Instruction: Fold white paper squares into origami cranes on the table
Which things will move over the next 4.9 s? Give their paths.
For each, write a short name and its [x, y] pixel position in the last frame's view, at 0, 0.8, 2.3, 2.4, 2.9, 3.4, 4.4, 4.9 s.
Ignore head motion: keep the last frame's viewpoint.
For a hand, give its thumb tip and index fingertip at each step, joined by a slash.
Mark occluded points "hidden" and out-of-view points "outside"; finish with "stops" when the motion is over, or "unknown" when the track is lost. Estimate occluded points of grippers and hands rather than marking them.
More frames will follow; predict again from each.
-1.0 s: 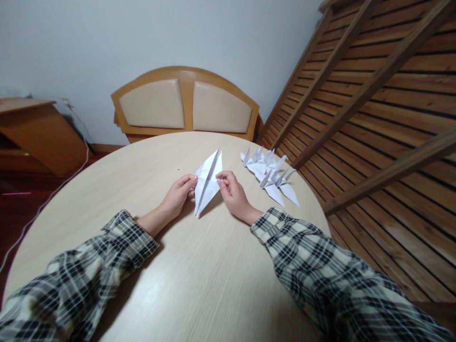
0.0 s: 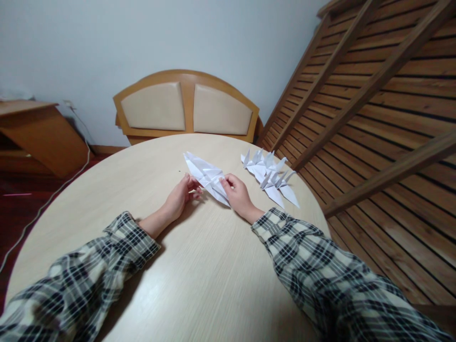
left hand: [193, 175]/[202, 183] [212, 197]/[203, 196] [201, 183]/[199, 189] [201, 183]/[198, 190] [203, 187]/[199, 193] [204, 187]/[199, 193] [203, 187]/[203, 192] [197, 181]/[196, 191]
right hand: [220, 179]/[221, 186] [211, 186]/[212, 186] [213, 192]/[214, 182] [213, 191]/[213, 184] [215, 188]/[214, 183] [216, 187]/[211, 182] [217, 182]/[219, 176] [215, 181]/[215, 186]

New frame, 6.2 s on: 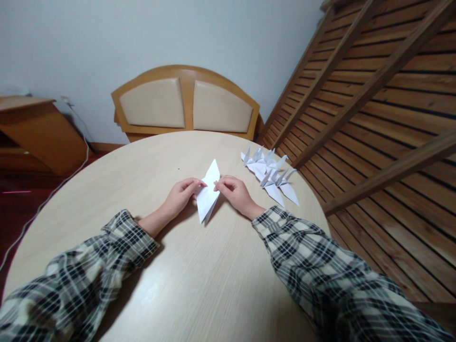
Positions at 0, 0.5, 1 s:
right hand: [215, 183]/[215, 191] [216, 185]/[211, 173] [210, 185]/[214, 176]

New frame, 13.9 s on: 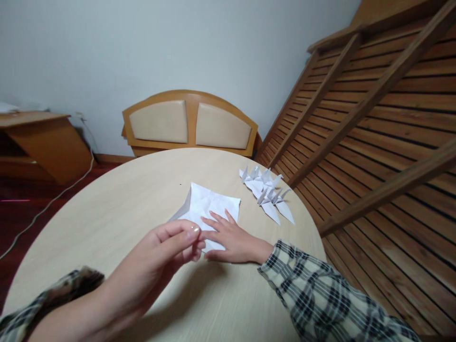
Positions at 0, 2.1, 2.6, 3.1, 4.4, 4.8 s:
creased white origami paper: [207, 214] hidden [203, 220] hidden [205, 219] [198, 219]

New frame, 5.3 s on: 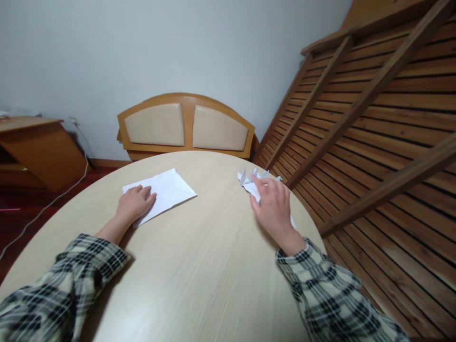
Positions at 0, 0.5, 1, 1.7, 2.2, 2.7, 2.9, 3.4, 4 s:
white origami crane: [257, 206] [247, 202] [207, 200] [199, 192] [201, 194] [202, 195] [202, 195] stops
left hand: [155, 193]/[151, 189] [162, 184]/[161, 178] [199, 198]/[197, 200] [195, 192]/[197, 202] [198, 193]/[200, 201] [198, 194]/[201, 203] [198, 194]/[202, 202] [201, 201]/[197, 193] [200, 203]/[197, 201]
right hand: [252, 196]/[251, 178] [241, 188]/[244, 194] [216, 187]/[220, 198] [215, 195]/[212, 194] [209, 200]/[207, 195] [213, 195]/[207, 194] [215, 193]/[208, 196] [216, 192]/[213, 193] [219, 189]/[215, 191]

